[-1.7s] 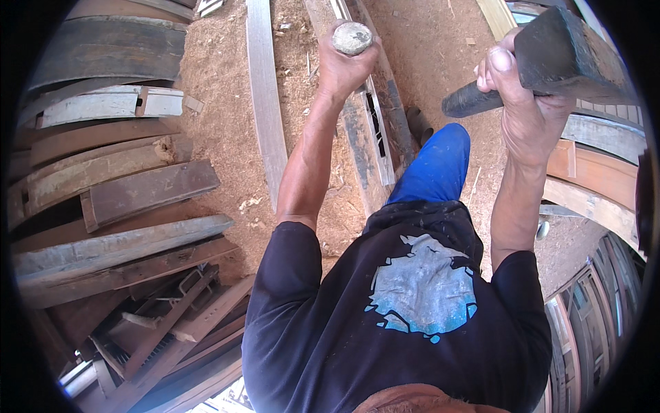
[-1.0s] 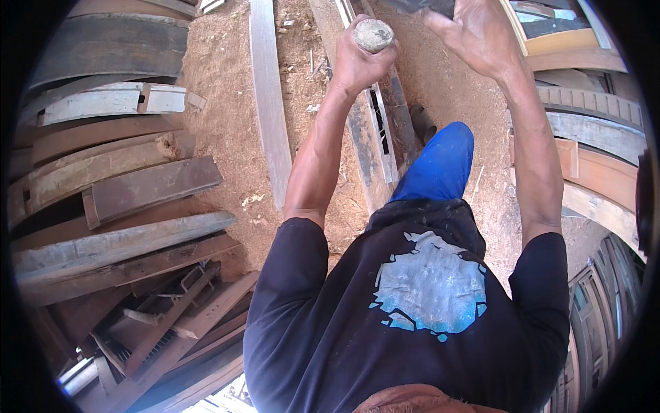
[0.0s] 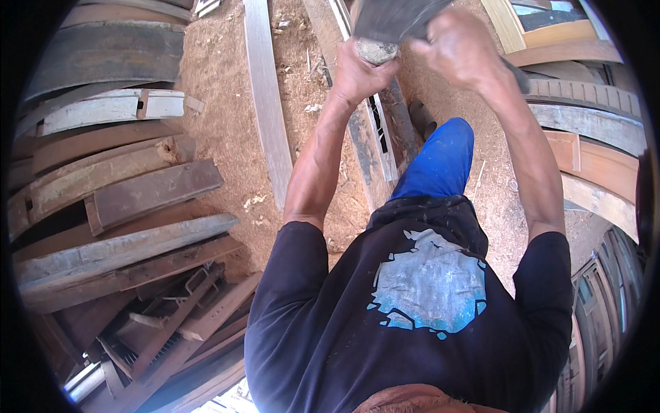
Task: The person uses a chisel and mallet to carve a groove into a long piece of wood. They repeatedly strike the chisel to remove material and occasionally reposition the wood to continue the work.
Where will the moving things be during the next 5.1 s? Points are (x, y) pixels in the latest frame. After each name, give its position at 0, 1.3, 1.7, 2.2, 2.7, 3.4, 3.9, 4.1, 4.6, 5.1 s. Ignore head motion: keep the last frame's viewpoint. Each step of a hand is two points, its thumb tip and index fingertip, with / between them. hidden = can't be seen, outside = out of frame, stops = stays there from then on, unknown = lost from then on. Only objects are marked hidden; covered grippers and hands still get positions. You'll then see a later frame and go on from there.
wooden-handled chisel: (375, 51) (348, 31) (346, 37) (344, 46) (334, 47) (339, 47) (349, 57) (344, 62) (347, 56) (475, 155)
dark block-headed mallet: (412, 19) (457, 23) (453, 24) (405, 27) (389, 24) (382, 24) (382, 23) (375, 30) (419, 53) (489, 126)
left hand: (397, 55)/(388, 41) (380, 29)/(366, 26) (373, 37)/(362, 33) (380, 40)/(372, 25) (368, 45)/(362, 34) (372, 45)/(364, 36) (380, 59)/(365, 45) (374, 58)/(362, 39) (375, 74)/(368, 57) (483, 196)/(505, 185)
right hand: (424, 44)/(436, 36) (452, 38)/(433, 1) (444, 35)/(424, 1) (424, 49)/(429, 35) (404, 35)/(405, 15) (404, 39)/(420, 29) (400, 35)/(410, 19) (406, 43)/(416, 31) (418, 89)/(427, 78) (480, 149)/(474, 145)

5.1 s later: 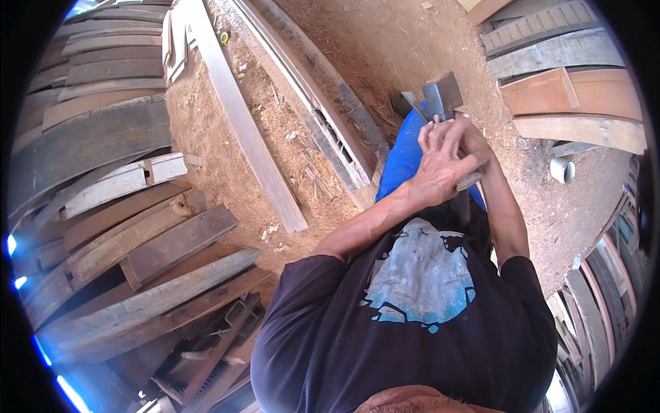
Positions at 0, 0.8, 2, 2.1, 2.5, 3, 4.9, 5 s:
wooden-handled chisel: (438, 136) (529, 206) hidden hidden hidden hidden outside outside
dark block-headed mallet: (445, 101) (515, 175) (493, 102) (491, 92) (468, 46) (437, 12) outside outside
left hand: (461, 176)/(478, 159) (345, 134)/(306, 124) (345, 106)/(319, 106) (339, 88)/(308, 85) (298, 38)/(265, 38) (293, 74)/(270, 74) (222, 6)/(218, 1) (223, 5)/outside
right hand: (442, 129)/(438, 126) (511, 190)/(513, 190) (504, 125)/(506, 120) (500, 117)/(503, 112) (472, 64)/(479, 64) (453, 21)/(453, 21) outside outside

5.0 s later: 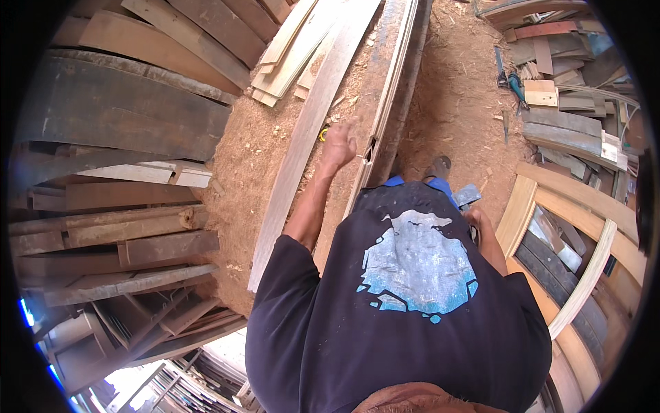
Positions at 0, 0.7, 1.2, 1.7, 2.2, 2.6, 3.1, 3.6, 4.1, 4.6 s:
wooden-handled chisel: (472, 227) (473, 224) (472, 228) (474, 225) (475, 229) (479, 192) (451, 141) (367, 92) (359, 99) (356, 102)
dark block-headed mallet: (467, 198) (467, 193) (468, 196) (468, 193) (471, 197) (481, 158) (438, 89) (491, 70) (511, 87) (491, 70)
left hand: (351, 138)/(356, 120) (364, 150)/(366, 147) (358, 150)/(353, 148) (368, 153)/(358, 148) (357, 140)/(354, 145) (370, 135)/(363, 137) (442, 146)/(448, 115) (393, 99)/(381, 89) (380, 98)/(368, 95) (376, 99)/(363, 96)
right hand: (458, 216)/(461, 215) (460, 211)/(463, 211) (460, 218)/(461, 217) (459, 210)/(468, 210) (463, 213)/(466, 215) (471, 171)/(473, 169) (435, 100)/(427, 103) (459, 80)/(452, 70) (462, 97)/(457, 89) (438, 96)/(436, 92)

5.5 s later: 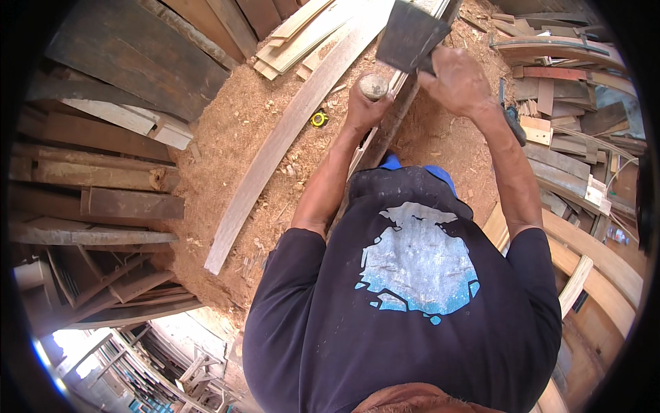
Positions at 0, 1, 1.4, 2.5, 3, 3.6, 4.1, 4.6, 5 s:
wooden-handled chisel: (373, 87) (375, 96) (364, 83) (375, 91) (368, 92) (372, 106) (377, 94) (384, 95) (387, 97)
dark block-headed mallet: (417, 43) (411, 80) (445, 60) (457, 68) (440, 70) (408, 91) (415, 64) (434, 53) (426, 74)
left hand: (391, 95)/(380, 81) (395, 103)/(388, 89) (383, 92)/(374, 81) (396, 98)/(386, 87) (391, 98)/(382, 88) (397, 110)/(392, 91) (396, 101)/(389, 86) (401, 104)/(393, 89) (403, 107)/(399, 87)
right hand: (418, 74)/(437, 68) (422, 102)/(436, 93) (436, 92)/(443, 82) (436, 96)/(433, 79) (426, 99)/(423, 80) (411, 107)/(429, 104) (416, 91)/(435, 90) (419, 81)/(437, 82) (420, 101)/(434, 96)

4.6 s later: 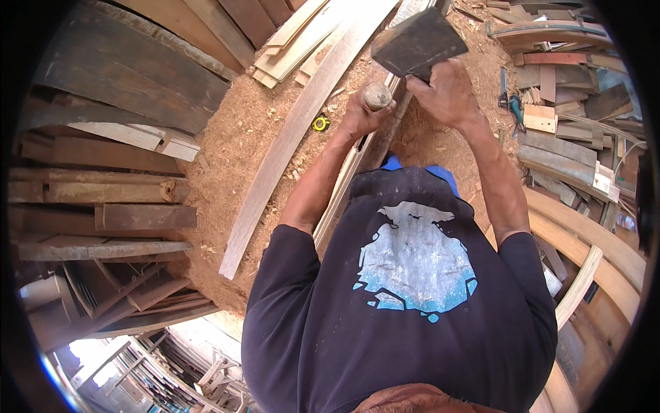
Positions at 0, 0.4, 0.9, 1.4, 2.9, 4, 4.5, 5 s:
wooden-handled chisel: (376, 97) (380, 99) (363, 84) (365, 93) (359, 96) (357, 101) stops
dark block-headed mallet: (421, 51) (415, 73) (436, 70) (440, 66) (419, 50) (394, 59) (375, 90) (376, 76)
left hand: (394, 105)/(385, 90) (397, 107)/(391, 87) (386, 90)/(375, 86) (387, 100)/(380, 96) (382, 98)/(368, 88) (379, 102)/(369, 94) stops
right hand: (407, 81)/(427, 80) (411, 100)/(426, 94) (427, 101)/(441, 97) (428, 96)/(438, 93) (407, 82)/(416, 72) (400, 90)/(416, 79) (390, 105)/(402, 96) (397, 95)/(404, 85)

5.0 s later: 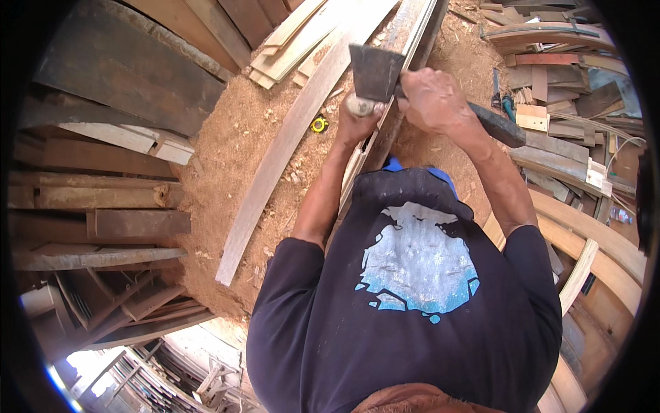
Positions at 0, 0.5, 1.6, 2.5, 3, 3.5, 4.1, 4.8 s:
wooden-handled chisel: (359, 105) (382, 103) (449, 195) (508, 123) (452, 75) (335, 163) (364, 196) (350, 187)
dark block-headed mallet: (386, 77) (433, 94) (446, 159) (490, 89) (398, 54) (329, 71) (317, 27) (290, 51)
left hand: (382, 107)/(376, 93) (401, 112)/(391, 98) (355, 127)/(347, 131) (371, 131)/(360, 115) (449, 75)/(445, 52) (338, 136)/(330, 144) (353, 172)/(354, 184) (337, 166)/(340, 176)
right hand: (407, 96)/(413, 86) (424, 125)/(427, 123) (439, 176)/(440, 166) (491, 107)/(491, 109) (417, 72)/(420, 73) (354, 81)/(357, 79) (357, 58)/(331, 62) (333, 77)/(323, 82)

